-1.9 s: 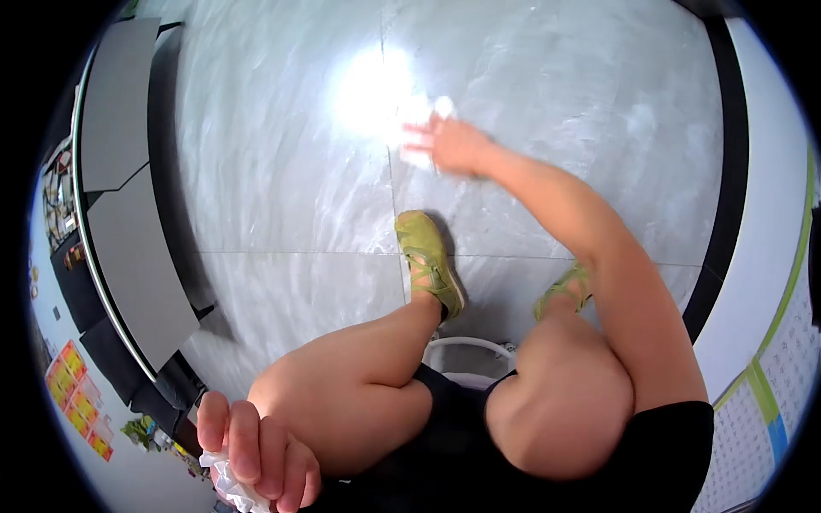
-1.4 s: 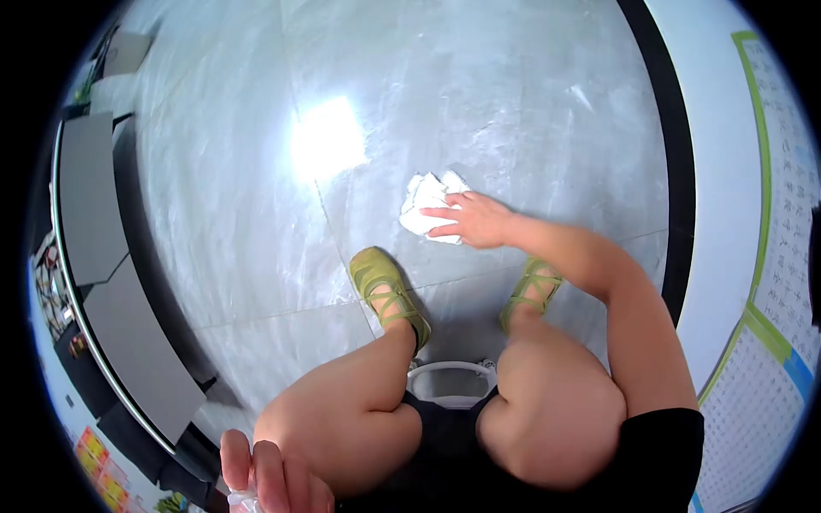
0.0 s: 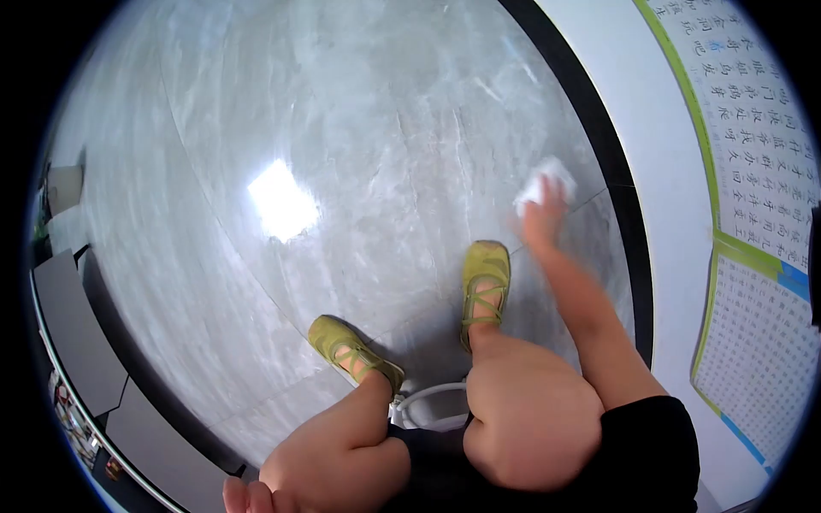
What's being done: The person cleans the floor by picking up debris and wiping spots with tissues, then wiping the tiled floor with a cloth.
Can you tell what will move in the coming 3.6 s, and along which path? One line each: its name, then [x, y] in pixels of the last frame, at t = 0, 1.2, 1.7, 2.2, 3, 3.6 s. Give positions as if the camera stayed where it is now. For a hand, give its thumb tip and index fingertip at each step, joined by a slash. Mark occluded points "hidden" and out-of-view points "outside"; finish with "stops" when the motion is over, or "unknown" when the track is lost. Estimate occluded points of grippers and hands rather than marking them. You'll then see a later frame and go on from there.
white cleaning cloth: [545, 186] [425, 130] [315, 153] [451, 96] [360, 198] [301, 137]
crumpled white tissue: hidden outside [201, 480] [219, 485] outside outside
left hand: outside outside/[194, 497] [189, 464]/[182, 438] [207, 467]/[207, 456] [222, 499]/[226, 498] outside/[231, 511]
right hand: [530, 202]/[543, 176] [416, 139]/[420, 106] [317, 184]/[295, 165] [444, 111]/[440, 85] [384, 218]/[352, 215] [287, 154]/[286, 130]

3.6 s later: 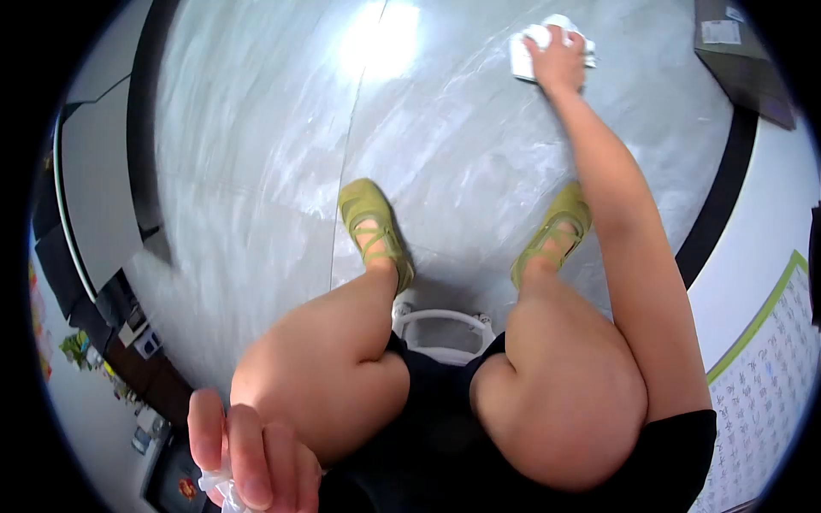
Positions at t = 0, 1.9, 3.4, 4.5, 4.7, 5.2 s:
white cleaning cloth: [550, 49] hidden [490, 46] [418, 68] [403, 33] [334, 134]
crumpled white tissue: [222, 491] hidden [171, 389] [164, 422] [177, 428] [175, 444]

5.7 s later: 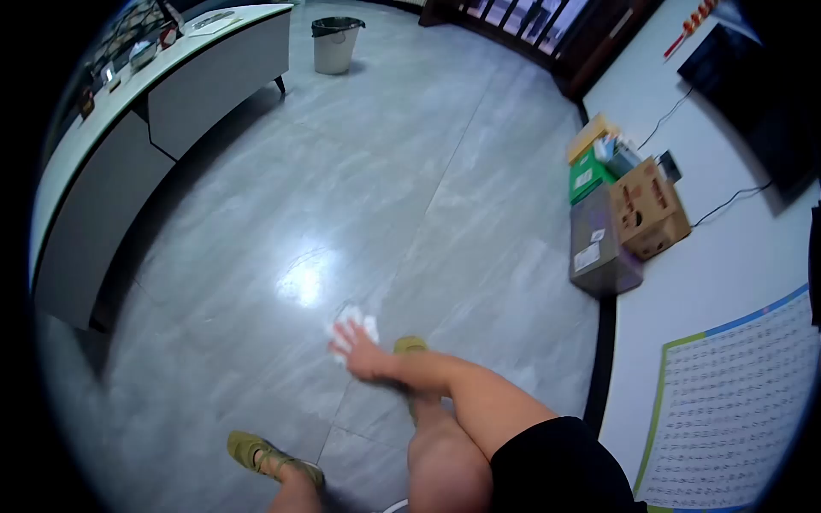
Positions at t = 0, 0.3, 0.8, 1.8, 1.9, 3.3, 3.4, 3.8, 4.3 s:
white cleaning cloth: [353, 332] [323, 415] [310, 369] [281, 413] [272, 414] [236, 316] [231, 368] [233, 264] [192, 348]
left hand: outside/[215, 494] [234, 472]/[227, 448] [224, 450]/[218, 425] [184, 419]/[184, 399] [182, 416]/[183, 398] [156, 411]/[158, 395] [154, 413]/[156, 396] [128, 471]/[124, 443] [124, 468]/[112, 430]
right hand: [347, 377]/[325, 361] [348, 429]/[329, 437] [331, 395]/[311, 397] [302, 421]/[294, 434] [290, 423]/[286, 435] [248, 347]/[228, 341] [246, 383]/[229, 386] [236, 283]/[222, 272] [206, 361]/[190, 360]

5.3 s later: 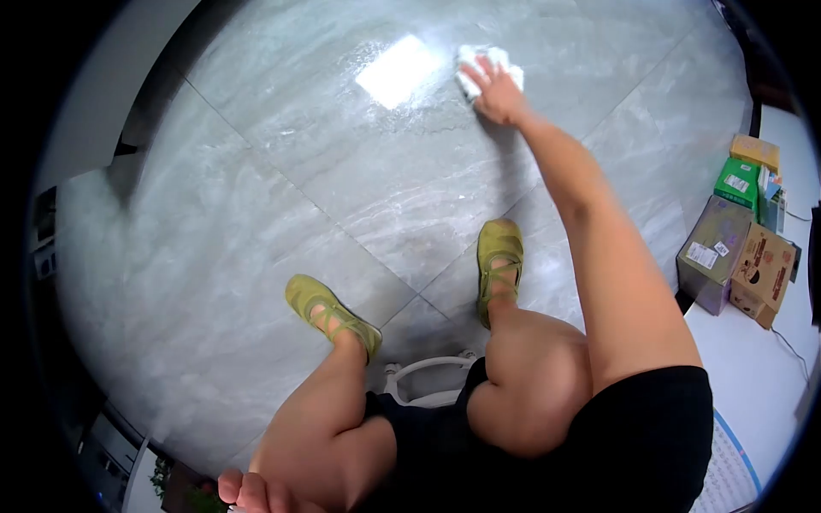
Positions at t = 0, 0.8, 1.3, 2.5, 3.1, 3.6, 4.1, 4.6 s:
white cleaning cloth: [489, 73] [521, 114] [501, 146] [463, 94] [395, 136] [364, 123] [270, 99] [302, 73]
crumpled white tissue: hidden outside outside outside outside [172, 500] [71, 360] [62, 322]
left hand: [234, 509]/[233, 510] outside/[273, 507] [278, 507]/[286, 492] outside/[260, 508] outside/[215, 493] [167, 499]/[154, 469] [72, 345]/[69, 325] [66, 316]/[66, 299]
right hand: [473, 101]/[458, 71] [506, 141]/[492, 111] [514, 179]/[490, 167] [457, 125]/[432, 99] [407, 170]/[371, 150] [363, 158]/[338, 130] [286, 117]/[264, 109] [308, 105]/[286, 91]

